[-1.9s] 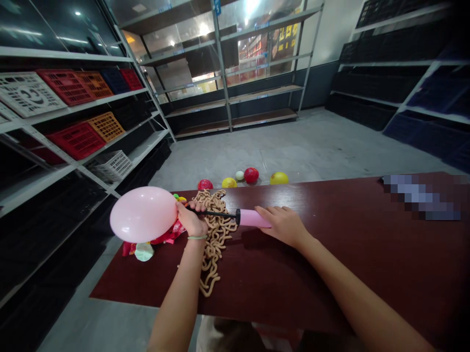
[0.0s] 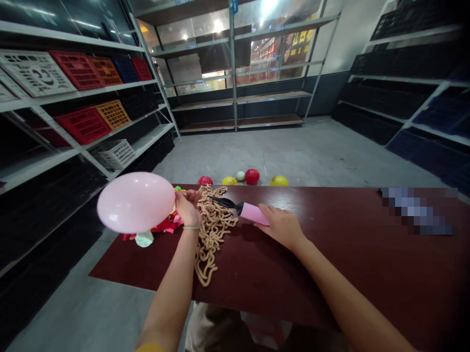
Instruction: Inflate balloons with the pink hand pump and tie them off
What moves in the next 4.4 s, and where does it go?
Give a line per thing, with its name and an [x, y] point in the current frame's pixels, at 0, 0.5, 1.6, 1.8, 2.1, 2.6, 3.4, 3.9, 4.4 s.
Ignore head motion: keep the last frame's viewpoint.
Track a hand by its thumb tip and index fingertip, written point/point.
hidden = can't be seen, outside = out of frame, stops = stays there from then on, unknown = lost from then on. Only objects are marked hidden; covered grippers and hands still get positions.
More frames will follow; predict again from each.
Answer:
pink balloon: [137, 202] [196, 167] [266, 191] [268, 190] [267, 191] [272, 192] [281, 192] [283, 193] [253, 181]
pink hand pump: [252, 212] [245, 230] [259, 240] stops
left hand: [178, 189]/[185, 195] [219, 188]/[219, 200] [254, 215]/[249, 216] [256, 215]/[250, 217] [254, 215]/[250, 218] [256, 214]/[252, 224] [251, 207]/[249, 212] [251, 211]/[249, 213] [230, 198]/[230, 201]
right hand: [257, 221]/[259, 207] [251, 238]/[246, 216] [257, 214]/[249, 198] [258, 211]/[248, 200] [256, 213]/[246, 204] [258, 211]/[249, 204] [265, 209]/[256, 203] [268, 209]/[257, 203] [249, 210]/[238, 202]

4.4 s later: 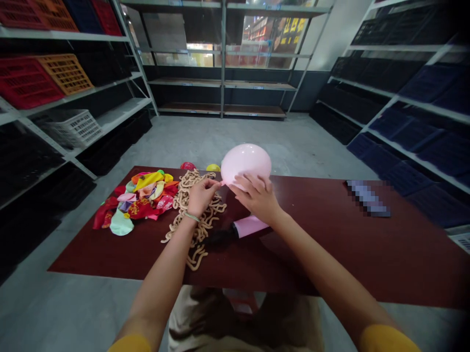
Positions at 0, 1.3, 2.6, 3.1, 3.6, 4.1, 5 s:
pink balloon: [246, 167] [251, 182] [239, 181] [235, 178] [249, 188] [244, 175] [234, 174]
short beige rope piece: hidden [226, 170] [222, 182] [220, 181] [223, 196] [221, 193] [225, 186]
left hand: [221, 184]/[220, 187] [229, 188]/[229, 189] [222, 184]/[223, 184] [220, 183]/[222, 182] [219, 180]/[220, 181] stops
right hand: [240, 197]/[230, 188] [232, 160]/[231, 163] [229, 172]/[225, 175] [227, 173]/[225, 177] [226, 179]/[223, 182] [219, 204]/[221, 187] [237, 194]/[237, 195]

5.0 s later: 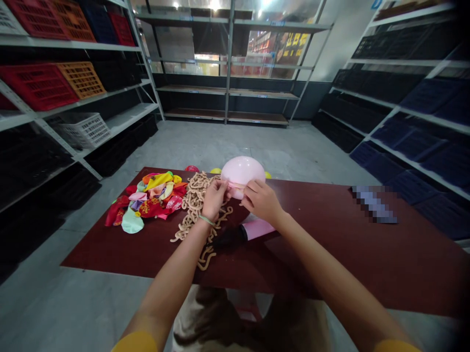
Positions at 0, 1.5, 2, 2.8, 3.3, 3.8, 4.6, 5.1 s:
pink balloon: [243, 176] [250, 183] [256, 184] [247, 174] [254, 177] [255, 175] [243, 179] [252, 179]
short beige rope piece: [234, 188] [246, 195] [242, 192] [237, 189] [243, 193] [242, 194] [240, 195] [240, 197]
left hand: [229, 179]/[226, 186] [252, 201]/[248, 207] [247, 198]/[244, 209] [242, 188]/[236, 196] [251, 198]/[245, 201] [244, 206]/[243, 206] [241, 206]/[239, 204] [243, 200]/[239, 202]
right hand: [245, 196]/[246, 197] [248, 188]/[252, 192] [237, 184]/[248, 192] [255, 197]/[249, 199] [256, 199]/[250, 198] [253, 203]/[247, 199] [250, 206]/[249, 207] [252, 200]/[249, 199]

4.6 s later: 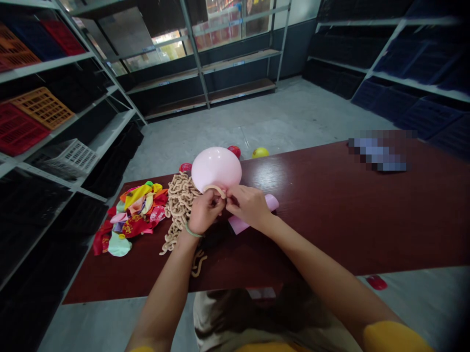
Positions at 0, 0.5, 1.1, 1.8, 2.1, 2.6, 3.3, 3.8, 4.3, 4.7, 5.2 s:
pink balloon: [217, 171] [224, 169] [223, 170] [225, 171] [229, 170] [233, 170] [231, 170] stops
left hand: [222, 200]/[220, 199] [220, 195]/[217, 198] [223, 197]/[220, 203] [226, 200]/[222, 201] [226, 194]/[222, 195] [225, 198]/[226, 198] [221, 195]/[221, 200] [224, 192]/[221, 194] [221, 190]/[218, 192] [218, 186]/[216, 189] [216, 187]/[216, 188]
right hand: [231, 199]/[230, 200] [228, 193]/[225, 192] [231, 194]/[224, 193] [233, 199]/[232, 197] [234, 196]/[235, 196] [232, 195]/[232, 195] [230, 195]/[228, 193] [235, 193]/[237, 193] [230, 195]/[230, 188] [232, 191]/[234, 191] [233, 189]/[235, 190]

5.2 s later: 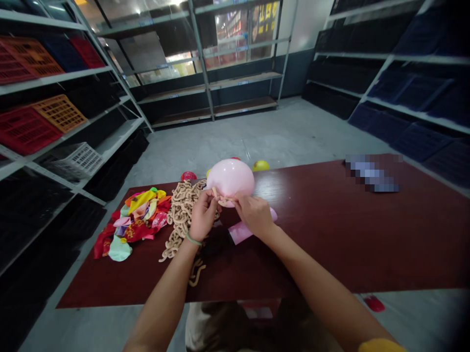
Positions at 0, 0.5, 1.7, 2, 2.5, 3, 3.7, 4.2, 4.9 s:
pink balloon: [231, 181] [246, 146] hidden hidden hidden hidden hidden hidden hidden
pink hand pump: [242, 232] [242, 232] [240, 234] [243, 234] [236, 205] [233, 203] [229, 205] [225, 206] [222, 206]
short beige rope piece: [220, 198] [223, 166] hidden hidden hidden hidden hidden hidden hidden
red balloon with gold print: hidden hidden [154, 229] [157, 225] [175, 197] [185, 191] [179, 189] [177, 189] [175, 188]
left hand: [219, 197]/[218, 197] [216, 163]/[216, 161] [156, 235]/[155, 225] [157, 230]/[158, 226] [175, 197]/[178, 191] [182, 187]/[181, 183] [181, 187]/[180, 184] [187, 187]/[180, 183] [181, 188]/[189, 182]
right hand: [234, 200]/[236, 200] [238, 198]/[235, 198] [233, 228]/[236, 221] [246, 240]/[239, 228] [236, 207]/[234, 197] [236, 208]/[235, 195] [232, 210]/[232, 197] [231, 211]/[231, 197] [226, 213]/[228, 197]

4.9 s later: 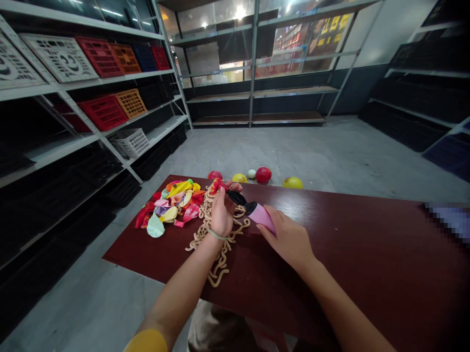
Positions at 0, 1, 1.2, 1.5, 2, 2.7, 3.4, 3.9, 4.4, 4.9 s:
pink hand pump: [261, 216] [248, 220] [252, 220] [249, 221] [251, 220] [251, 223] [253, 220] [247, 219] [255, 220] [254, 219]
red balloon with gold print: [217, 185] [167, 186] [176, 186] [196, 180] [172, 188] [167, 189] [171, 188] [190, 186] [194, 178] [173, 189]
left hand: [224, 186]/[231, 182] [178, 183]/[187, 190] [190, 184]/[197, 191] [215, 188]/[219, 195] [192, 188]/[196, 194] [186, 185]/[191, 192] [190, 186]/[192, 192] [210, 188]/[212, 196] [220, 190]/[222, 198] [200, 189]/[201, 194]
right hand: [261, 224]/[265, 208] [254, 231]/[255, 216] [256, 232]/[259, 214] [251, 233]/[255, 217] [255, 231]/[260, 215] [257, 234]/[261, 220] [259, 231]/[263, 215] [253, 232]/[258, 216] [257, 231]/[262, 216] [258, 231]/[263, 214]

